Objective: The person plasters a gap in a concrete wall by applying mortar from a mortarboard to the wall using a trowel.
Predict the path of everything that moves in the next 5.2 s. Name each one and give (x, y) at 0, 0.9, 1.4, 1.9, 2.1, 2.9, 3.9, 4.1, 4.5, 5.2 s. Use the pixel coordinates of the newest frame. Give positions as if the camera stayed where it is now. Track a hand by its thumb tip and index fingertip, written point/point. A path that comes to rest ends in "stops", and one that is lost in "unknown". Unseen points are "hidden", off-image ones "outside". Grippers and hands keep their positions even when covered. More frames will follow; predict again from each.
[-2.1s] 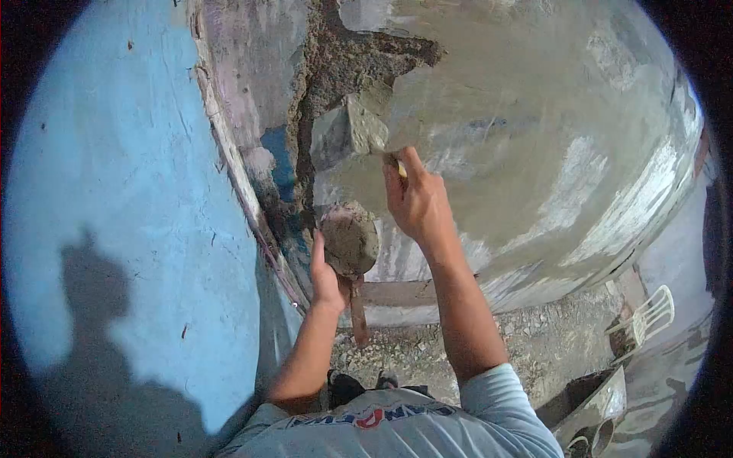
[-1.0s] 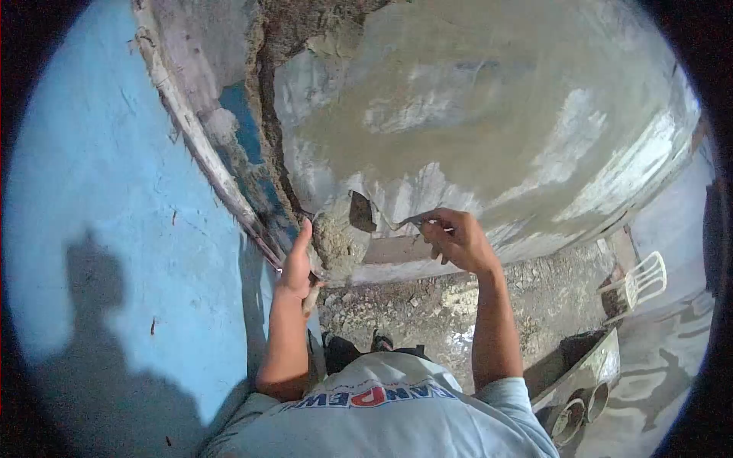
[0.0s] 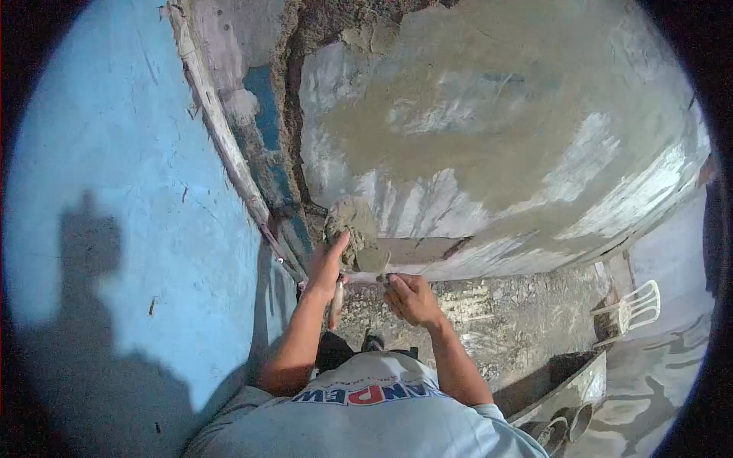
small pointed trowel: (372, 260) (382, 56) (391, 55) (405, 36) (424, 70) (390, 33) (371, 42) (375, 81) (364, 75) (338, 42)
round wooden-handled trowel used as a mortarboard: (349, 236) (342, 211) (352, 186) (362, 189) (360, 189) (351, 189) (349, 190) (349, 191) (346, 191) (343, 189)
left hand: (345, 233)/(342, 235) (304, 199)/(336, 194) (308, 165)/(352, 171) (320, 164)/(365, 172) (318, 168)/(361, 176) (307, 169)/(353, 172) (306, 170)/(349, 179) (303, 170)/(347, 176) (300, 167)/(343, 172) (299, 173)/(339, 175)
right hand: (393, 277)/(390, 294) (416, 116)/(418, 83) (403, 118)/(412, 78) (434, 95)/(435, 59) (444, 123)/(445, 92) (417, 90)/(417, 60) (392, 99)/(394, 68) (392, 133)/(395, 104) (388, 122)/(389, 97) (365, 102)/(362, 69)

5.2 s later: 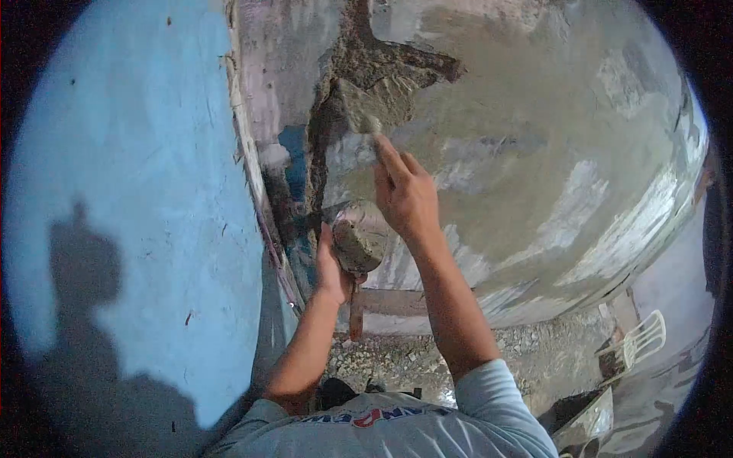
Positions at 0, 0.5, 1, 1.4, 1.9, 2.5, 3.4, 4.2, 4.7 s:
small pointed trowel: (363, 116) (363, 132) (360, 136) (379, 136) (424, 291) (410, 303) (394, 313) (382, 331) (380, 328)
round wooden-handled trowel used as a mortarboard: (360, 239) (351, 246) (353, 250) (354, 251) (370, 288) (376, 321) (384, 308) (378, 304) (377, 305)
left hand: (323, 223)/(356, 227) (314, 228)/(350, 229) (321, 229)/(351, 230) (319, 232)/(354, 231) (346, 272)/(365, 275) (372, 299)/(380, 306) (376, 297)/(368, 300) (353, 296)/(372, 300) (350, 296)/(369, 302)
right hand: (382, 167)/(382, 140) (381, 186)/(382, 151) (377, 188)/(376, 153) (392, 182)/(394, 163) (446, 315)/(433, 319) (431, 319)/(435, 314) (407, 330)/(404, 336) (396, 338)/(394, 341) (394, 341)/(392, 344)

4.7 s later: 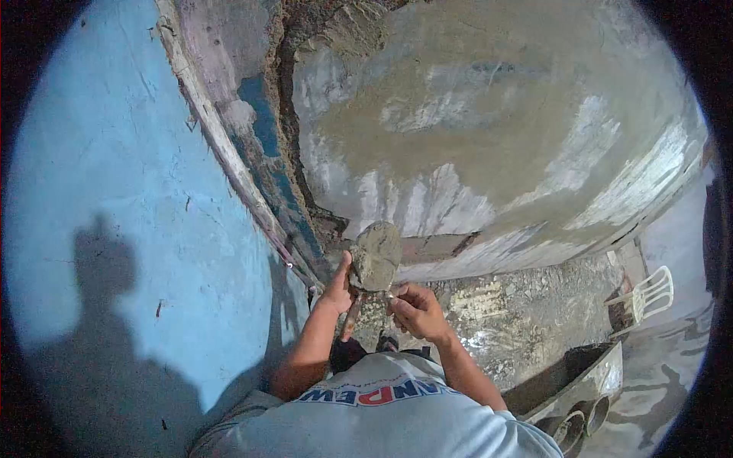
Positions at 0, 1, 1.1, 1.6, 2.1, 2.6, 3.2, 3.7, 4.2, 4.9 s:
small pointed trowel: (378, 286) (386, 206) (403, 134) (405, 10) (420, 0) (429, 22) (419, 14) (411, 2) (463, 1) (460, 38)
round wooden-handled trowel used as a mortarboard: (374, 259) (363, 253) (366, 252) (351, 241) (354, 244) (355, 244) (341, 227) (348, 239) (348, 235) (360, 241)
left hand: (343, 253)/(366, 256) (334, 242)/(363, 245) (331, 243)/(359, 246) (319, 232)/(344, 231) (327, 237)/(352, 229) (327, 236)/(346, 236) (312, 230)/(330, 229) (324, 227)/(348, 230) (322, 233)/(334, 237) (336, 237)/(348, 242)
right hand: (394, 300)/(392, 303) (404, 246)/(392, 236) (420, 196)/(408, 173) (427, 78)/(430, 34) (457, 70)/(455, 24) (468, 70)/(473, 51) (454, 69)/(451, 35) (447, 60)/(443, 25) (484, 69)/(484, 30) (482, 88)/(478, 65)

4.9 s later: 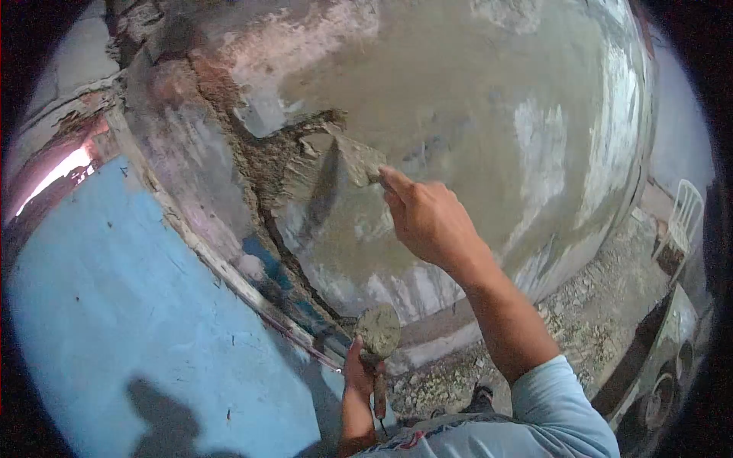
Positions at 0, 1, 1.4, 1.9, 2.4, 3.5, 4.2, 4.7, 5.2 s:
small pointed trowel: (362, 164) (329, 174) (326, 158) (361, 257) (395, 347) (400, 359) (386, 345) (323, 141) (340, 120)
round wooden-handled trowel used as a mortarboard: (378, 334) (375, 335) (368, 334) (350, 332) (361, 336) (369, 337) (382, 336) (372, 338) (368, 337)
left hand: (357, 337)/(370, 338) (357, 342)/(367, 340) (350, 343)/(361, 339) (329, 342)/(333, 342) (354, 344)/(360, 339) (366, 344)/(365, 339) (350, 353)/(372, 343) (348, 347)/(372, 335) (345, 347)/(363, 336)
right hand: (393, 195)/(387, 175) (360, 212)/(357, 191) (354, 195)/(352, 168) (393, 282)/(389, 256) (422, 347)/(421, 356) (414, 368)/(417, 380) (416, 350)/(405, 356) (384, 161)/(355, 142) (397, 132)/(373, 118)

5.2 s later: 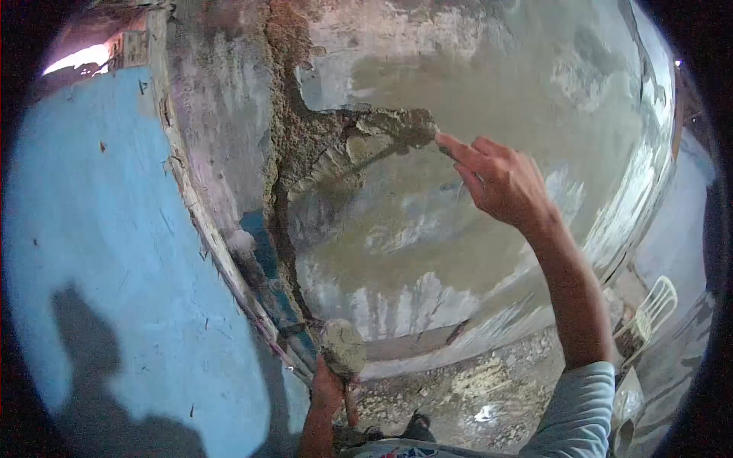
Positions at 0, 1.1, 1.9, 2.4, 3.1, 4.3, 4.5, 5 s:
small pointed trowel: (412, 128) (425, 124) (425, 159) (429, 139) (422, 175) (403, 137) (427, 139) (423, 142)
right hand: (465, 166)/(446, 141) (476, 165)/(457, 137) (457, 194)/(443, 167) (469, 180)/(460, 153) (460, 208)/(452, 187) (430, 187)/(425, 158) (456, 180)/(450, 153) (456, 184)/(449, 162)

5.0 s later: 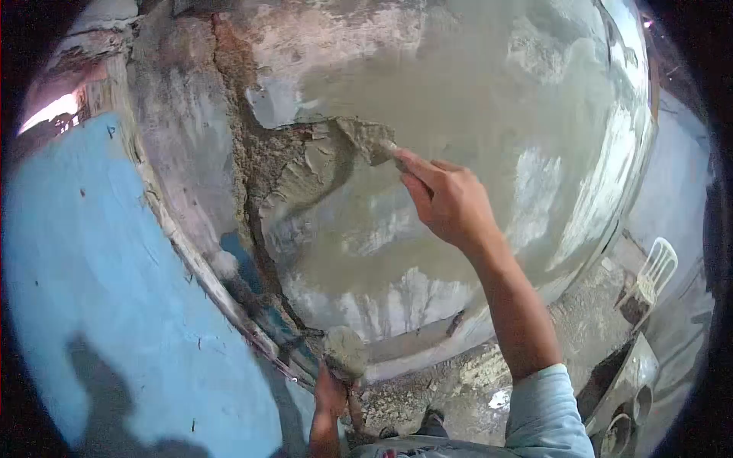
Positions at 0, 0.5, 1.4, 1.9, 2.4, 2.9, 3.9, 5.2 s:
small pointed trowel: (373, 142) (346, 160) (335, 200) (319, 263) (367, 365) (349, 374) (313, 183) (322, 124)
round wooden-handled trowel used as a mortarboard: (345, 355) (340, 356) (335, 356) (329, 354) (327, 355) (335, 354) stops
left hand: (320, 362)/(340, 352) (317, 365)/(336, 356) (314, 364)/(336, 357) (314, 363)/(332, 355) (309, 364)/(329, 364) (325, 365)/(342, 363) (309, 363)/(328, 354) (315, 362)/(333, 356)
right hand: (412, 178)/(403, 157) (375, 197)/(373, 176) (367, 239)/(363, 215) (349, 287)/(345, 264) (394, 378)/(397, 378) (377, 385)/(376, 398) (370, 207)/(358, 178) (381, 141)/(358, 131)

